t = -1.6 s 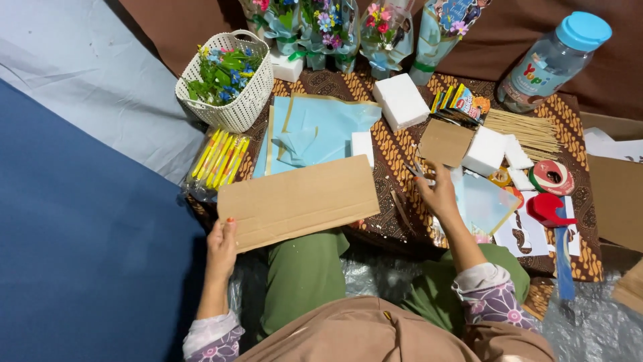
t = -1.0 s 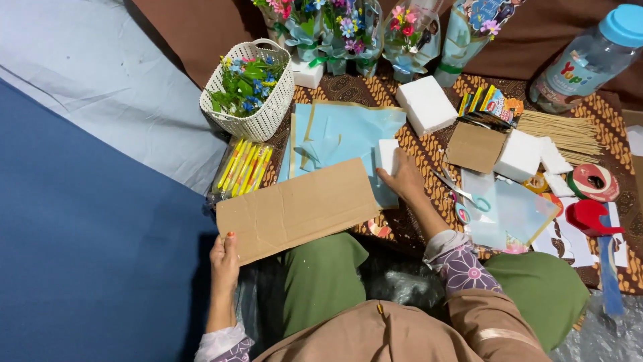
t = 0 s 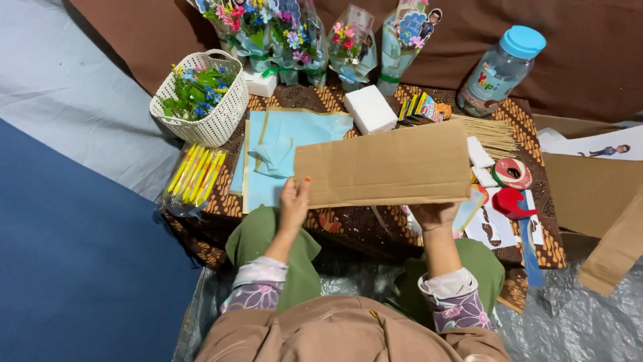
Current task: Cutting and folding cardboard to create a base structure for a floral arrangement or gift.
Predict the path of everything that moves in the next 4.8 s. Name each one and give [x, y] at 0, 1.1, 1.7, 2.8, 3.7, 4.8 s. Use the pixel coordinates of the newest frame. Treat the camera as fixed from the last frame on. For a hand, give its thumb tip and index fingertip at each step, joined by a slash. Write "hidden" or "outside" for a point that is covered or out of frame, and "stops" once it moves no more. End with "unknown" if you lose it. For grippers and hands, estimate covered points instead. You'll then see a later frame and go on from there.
long brown cardboard strip: [382, 166] [366, 221] [366, 201] [376, 192] [373, 197] [370, 197]
small white foam block: hidden [382, 164] [356, 179] [340, 204] [349, 194] [352, 197]
left hand: [308, 181]/[306, 177] [289, 199]/[326, 203] [311, 189]/[313, 182] [324, 190]/[324, 181] [322, 198]/[322, 188] [318, 207]/[316, 200]
right hand: [432, 182]/[416, 173] [401, 177]/[398, 165] [380, 180]/[380, 184] [355, 199]/[337, 199] [350, 213]/[357, 186] [354, 216]/[357, 193]

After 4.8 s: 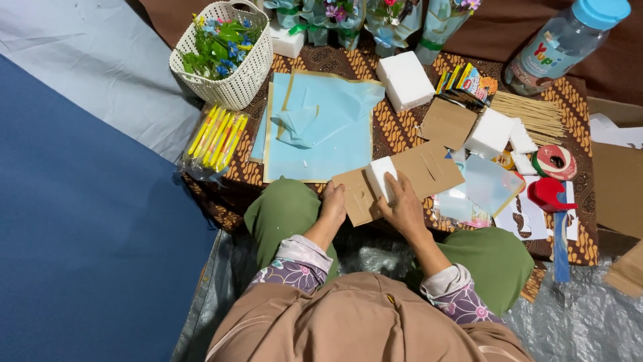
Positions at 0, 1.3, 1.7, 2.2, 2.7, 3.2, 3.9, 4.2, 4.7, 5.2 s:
long brown cardboard strip: [400, 179] [418, 173] [418, 171] [408, 168] stops
small white foam block: [382, 179] [388, 181] [390, 189] [396, 190] [394, 189] [397, 188] [385, 181] [385, 182] [386, 183] [399, 209]
left hand: [341, 185]/[340, 177] [363, 185]/[389, 171] [367, 185]/[387, 172] [380, 199]/[390, 178] [381, 165]/[387, 176] [383, 169]/[379, 179] [362, 149]/[377, 160] [392, 183]/[391, 184] [366, 162]/[372, 163] [385, 197]/[389, 192]
right hand: [381, 200]/[387, 175] [389, 205]/[391, 177] [392, 205]/[394, 179] [400, 210]/[401, 201] [400, 207]/[404, 205] [409, 196]/[416, 191] [388, 208]/[390, 187] [381, 208]/[390, 189] [386, 215]/[396, 184] [397, 225]/[422, 202]

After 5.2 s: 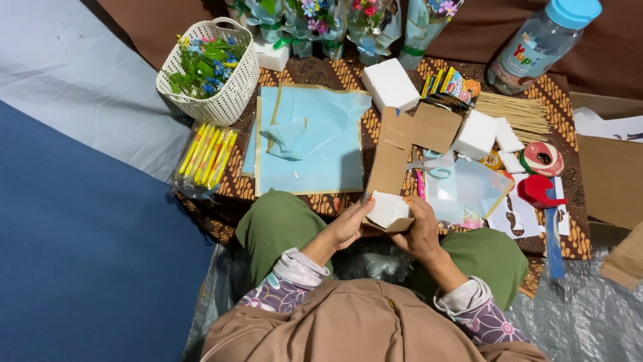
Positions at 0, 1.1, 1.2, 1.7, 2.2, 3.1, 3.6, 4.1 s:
long brown cardboard strip: [390, 171] [395, 178] [395, 181] [398, 188] [387, 185] [394, 182] [404, 187] [396, 184]
small white foam block: [387, 210] [375, 224] [375, 219] [371, 223] [383, 220] [384, 212] [389, 218] [388, 219]
left hand: [372, 198]/[377, 193] [367, 190]/[383, 212] [384, 215]/[381, 217] [391, 237]/[379, 218] [373, 230]/[370, 202] [375, 220]/[369, 204] [379, 221]/[376, 208] [382, 232]/[372, 220]
right hand: [385, 225]/[407, 202] [376, 247]/[381, 214] [380, 244]/[381, 213] [381, 256]/[378, 217] [392, 239]/[427, 186] [389, 236]/[439, 187] [392, 251]/[408, 222] [405, 234]/[429, 204]

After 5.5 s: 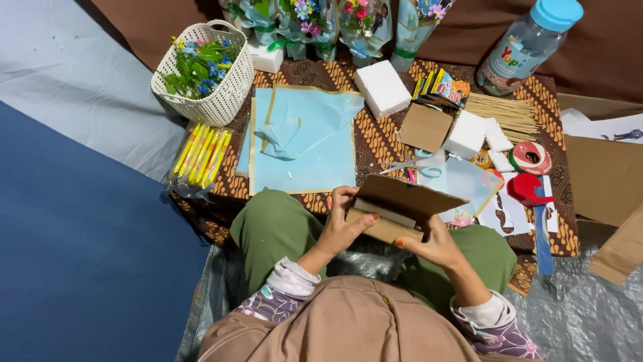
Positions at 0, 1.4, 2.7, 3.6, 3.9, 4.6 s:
long brown cardboard strip: [396, 209] [383, 197] [379, 174] [378, 166] stops
left hand: [378, 220]/[358, 195] [375, 202]/[368, 197] [369, 221]/[379, 187] [367, 200]/[372, 172] [369, 197]/[370, 175] [364, 192]/[370, 166]
right hand: [400, 244]/[408, 203] [389, 229]/[408, 188] [376, 217]/[380, 188] [379, 200]/[385, 176] [378, 195]/[384, 172] [378, 192]/[384, 172]

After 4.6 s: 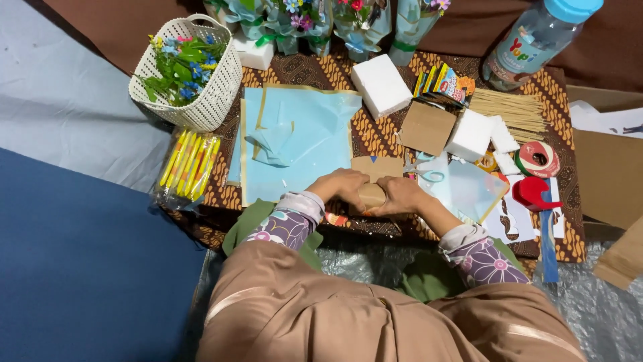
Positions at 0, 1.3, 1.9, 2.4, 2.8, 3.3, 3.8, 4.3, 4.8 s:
long brown cardboard strip: [375, 183] [377, 190] [403, 220] [408, 200] [387, 200] [378, 202] [380, 200] [374, 203] [374, 193]
small white foam block: hidden hidden [395, 242] [392, 210] [381, 200] [372, 205] [371, 203] [365, 192] hidden
left hand: [361, 214]/[367, 185] [375, 191]/[359, 195] [419, 280]/[403, 214] [409, 249]/[397, 193] [393, 222]/[376, 184] [385, 226]/[369, 192] [384, 223]/[370, 194] [380, 215]/[366, 193] [354, 193]/[361, 184]
right hand: [375, 214]/[382, 191] [374, 191]/[375, 179] [412, 274]/[405, 215] [407, 244]/[440, 183] [382, 226]/[390, 195] [377, 223]/[378, 203] [368, 233]/[369, 210] [381, 232]/[382, 207] [403, 238]/[403, 203]

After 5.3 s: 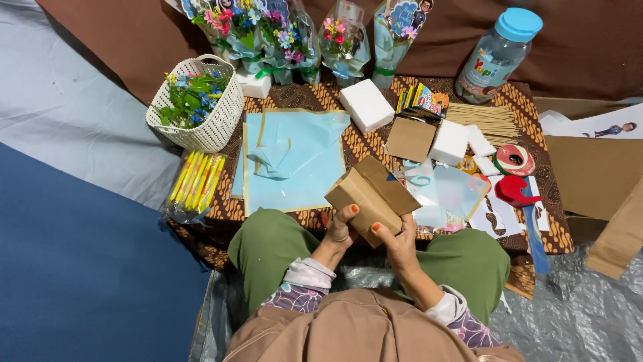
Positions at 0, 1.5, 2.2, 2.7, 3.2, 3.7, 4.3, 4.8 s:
long brown cardboard strip: [372, 200] [375, 222] [376, 212] [375, 212] [374, 211] [376, 211] [370, 220] [374, 224]
left hand: [355, 209]/[360, 195] [359, 217]/[361, 204] [359, 203]/[353, 197] [361, 206]/[360, 197] [358, 206]/[359, 199] [360, 215]/[358, 202] [361, 222]/[360, 206] [366, 225]/[362, 209]
right hand: [378, 228]/[393, 210] [383, 245]/[390, 213] [385, 210]/[392, 202] [388, 204]/[388, 205] [387, 198]/[388, 205] [388, 196]/[421, 177] [385, 204]/[388, 202] [396, 196]/[394, 193]

